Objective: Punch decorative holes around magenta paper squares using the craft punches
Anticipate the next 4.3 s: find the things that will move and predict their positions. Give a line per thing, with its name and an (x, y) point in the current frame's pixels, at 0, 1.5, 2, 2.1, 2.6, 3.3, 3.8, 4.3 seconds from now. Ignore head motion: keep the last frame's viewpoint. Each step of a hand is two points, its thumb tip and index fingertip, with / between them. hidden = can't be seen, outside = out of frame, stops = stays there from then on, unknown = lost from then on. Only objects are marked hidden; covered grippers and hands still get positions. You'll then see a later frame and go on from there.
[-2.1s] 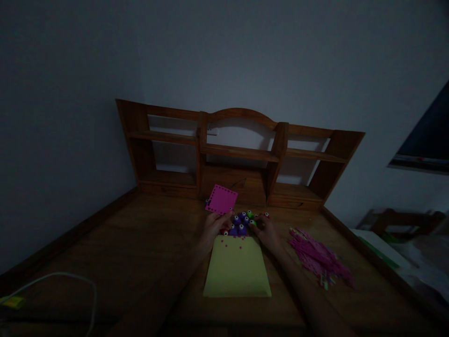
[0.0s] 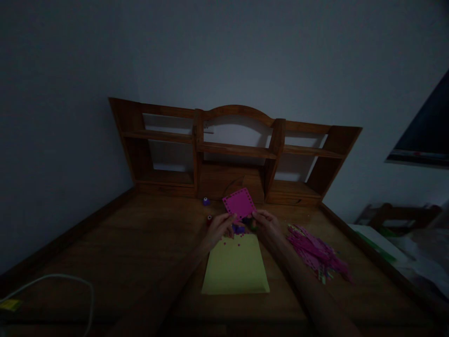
magenta paper square: (239, 204) (227, 198) (232, 200) (232, 200) (237, 204) (237, 202) (236, 202) (239, 205)
purple craft punch: (239, 229) (249, 213) (250, 215) (248, 216) (244, 220) stops
right hand: (255, 214)/(252, 215) (249, 217)/(251, 210) (248, 219)/(250, 211) (247, 220)/(248, 211) (243, 225)/(244, 216) (242, 227)/(245, 216) (244, 223)/(244, 216) (247, 220)/(245, 219)

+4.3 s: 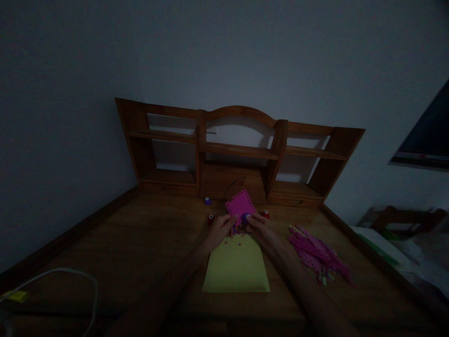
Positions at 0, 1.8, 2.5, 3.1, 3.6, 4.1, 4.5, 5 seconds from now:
magenta paper square: (241, 205) (242, 210) (236, 215) (230, 210) (227, 205) (217, 199) (220, 200) (223, 202)
purple craft punch: (246, 218) (247, 223) (243, 227) (241, 226) (247, 218) (244, 226) stops
left hand: (237, 216)/(236, 228) (236, 216)/(236, 235) (238, 215)/(238, 219) (234, 213)/(235, 222) (232, 209)/(232, 219) (221, 202)/(220, 216) (226, 206)/(225, 217) (226, 209)/(233, 219)
right hand: (248, 219)/(246, 218) (247, 222)/(246, 223) (243, 231)/(244, 230) (242, 234)/(240, 223) (250, 215)/(249, 216) (243, 227)/(242, 222) (243, 225)/(241, 223) (243, 224)/(242, 217)

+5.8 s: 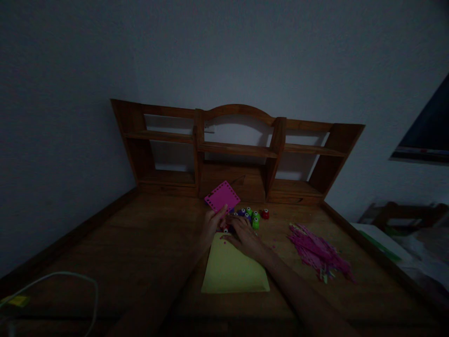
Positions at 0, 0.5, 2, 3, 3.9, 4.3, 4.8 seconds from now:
red craft punch: (225, 227) hidden (249, 207) (248, 213) (246, 216) (242, 215) (241, 215)
left hand: (225, 207)/(226, 218) (225, 205)/(226, 216) (224, 211)/(222, 208) (234, 213)/(231, 210) (232, 211)/(230, 216) stops
right hand: (226, 238)/(225, 224) (227, 234)/(225, 218) (252, 212)/(252, 203) (247, 216)/(248, 209) (247, 214)/(244, 214) stops

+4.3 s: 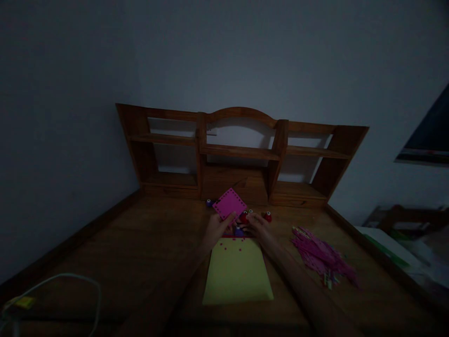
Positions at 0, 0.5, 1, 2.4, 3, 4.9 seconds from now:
magenta paper square: (229, 205) (230, 206) (231, 207) (234, 212) (234, 213) (239, 210)
left hand: (236, 214)/(235, 221) (236, 215)/(233, 221) (237, 217)/(233, 220) (239, 219)/(239, 217) (239, 221)/(239, 222) (239, 219)/(239, 232)

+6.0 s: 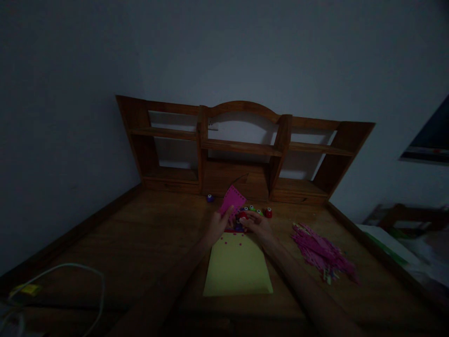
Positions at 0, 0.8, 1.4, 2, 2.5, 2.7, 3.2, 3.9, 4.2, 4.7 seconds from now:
left hand: (233, 207)/(234, 218) (237, 209)/(234, 219) (238, 211)/(234, 220) (238, 211)/(234, 222) (240, 214)/(235, 226) (240, 215)/(235, 226) (241, 216)/(235, 228) (232, 208)/(236, 226) unknown
right hand: (242, 220)/(242, 214) (244, 218)/(244, 212) (245, 217)/(244, 213) (244, 218)/(244, 212) (247, 216)/(245, 214) (247, 216)/(245, 214) (247, 216)/(245, 217) (249, 213)/(248, 217) stops

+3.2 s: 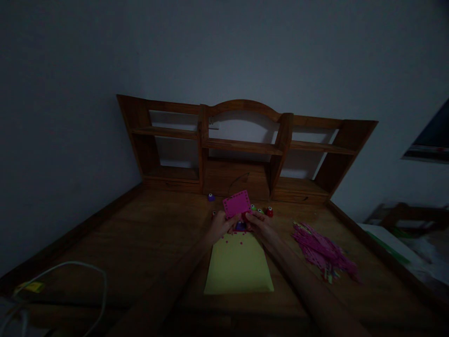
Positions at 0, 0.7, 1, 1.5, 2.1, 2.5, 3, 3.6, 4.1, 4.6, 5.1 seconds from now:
magenta paper square: (237, 204) (241, 203) (241, 204) (240, 206) (234, 204) (233, 203) (232, 202) (229, 200) stops
left hand: (242, 215)/(235, 227) (233, 207)/(237, 225) unknown
right hand: (247, 215)/(245, 216) (250, 212)/(248, 216) (251, 212)/(252, 219) (251, 214)/(250, 216) (242, 219)/(242, 215) (241, 221)/(242, 215) (241, 222)/(242, 216) (250, 213)/(246, 214) (248, 213)/(245, 215) (247, 214)/(244, 216) (245, 216)/(245, 212)

